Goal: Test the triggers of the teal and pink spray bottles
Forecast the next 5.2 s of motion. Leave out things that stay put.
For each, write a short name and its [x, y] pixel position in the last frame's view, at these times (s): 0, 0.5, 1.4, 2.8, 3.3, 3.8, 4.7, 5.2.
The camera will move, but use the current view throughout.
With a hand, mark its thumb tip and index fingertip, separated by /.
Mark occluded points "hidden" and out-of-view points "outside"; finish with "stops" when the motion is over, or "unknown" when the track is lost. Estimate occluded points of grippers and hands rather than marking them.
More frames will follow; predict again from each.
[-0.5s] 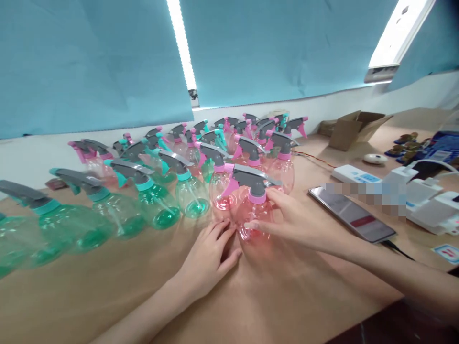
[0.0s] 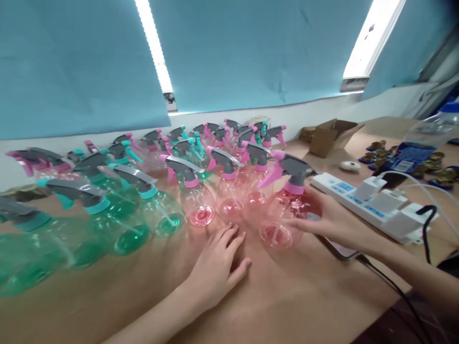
pink spray bottle: [286, 204] [297, 166] [286, 178] stops
left hand: [247, 260]/[247, 236] [252, 258]/[252, 234] [261, 256]/[260, 249] unknown
right hand: [286, 221]/[284, 198] [292, 171]/[294, 156] [203, 311]/[195, 292] outside unknown

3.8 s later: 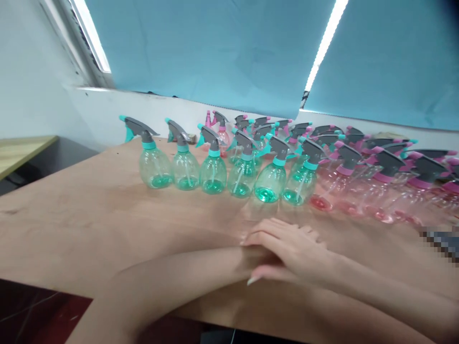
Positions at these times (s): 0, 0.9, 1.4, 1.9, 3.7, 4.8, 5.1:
teal spray bottle: [153, 160] [153, 160] [173, 177] [205, 206] [384, 209] [370, 210] [374, 208]
left hand: [312, 242]/[307, 245] [158, 170]/[133, 155] unknown
right hand: [250, 289]/[244, 251] [164, 195]/[168, 187] [164, 207]/[167, 200] [209, 212]/[212, 177] [376, 199]/[392, 197] [351, 199]/[349, 196] [361, 198]/[356, 196]

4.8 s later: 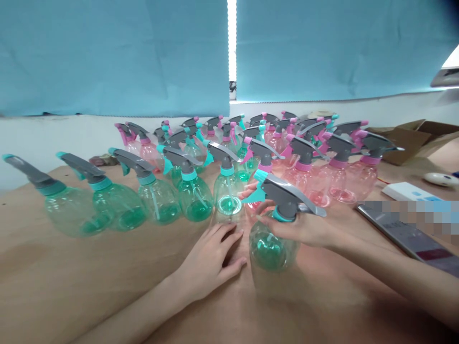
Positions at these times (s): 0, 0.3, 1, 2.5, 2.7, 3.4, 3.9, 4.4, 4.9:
right hand: [259, 218]/[256, 215] [264, 217]/[259, 215] [275, 221]/[271, 224] [266, 220]/[256, 215] [266, 220]/[255, 215] [268, 221]/[246, 209] [272, 220]/[274, 224] [269, 223]/[253, 215] [262, 218]/[243, 200]

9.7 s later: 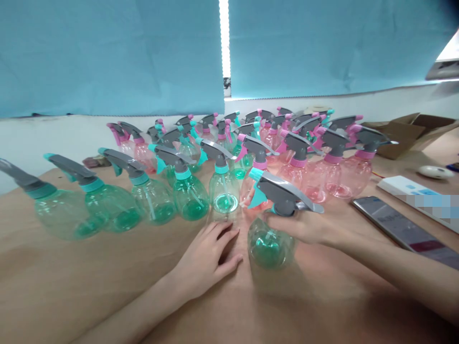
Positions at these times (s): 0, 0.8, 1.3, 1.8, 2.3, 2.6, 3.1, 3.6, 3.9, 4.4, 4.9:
teal spray bottle: [273, 226] [273, 225] [265, 227] [130, 276] [17, 270] outside [7, 233] [14, 232] [13, 226] stops
teal spray bottle: [60, 205] [60, 205] [60, 205] [60, 205] [60, 205] [60, 205] [59, 222] [60, 223] [57, 225] [22, 296] [181, 298]
left hand: [239, 255]/[242, 231] [239, 255]/[242, 230] [245, 267]/[245, 229] [163, 296]/[136, 241] unknown
right hand: [268, 213]/[278, 211] [264, 216]/[255, 217] [249, 216]/[232, 192] [71, 278]/[102, 238] outside [19, 251]/[50, 217] [38, 230]/[68, 202] [31, 233]/[71, 201] [25, 238]/[69, 204] outside/[20, 267] [136, 319]/[153, 255]

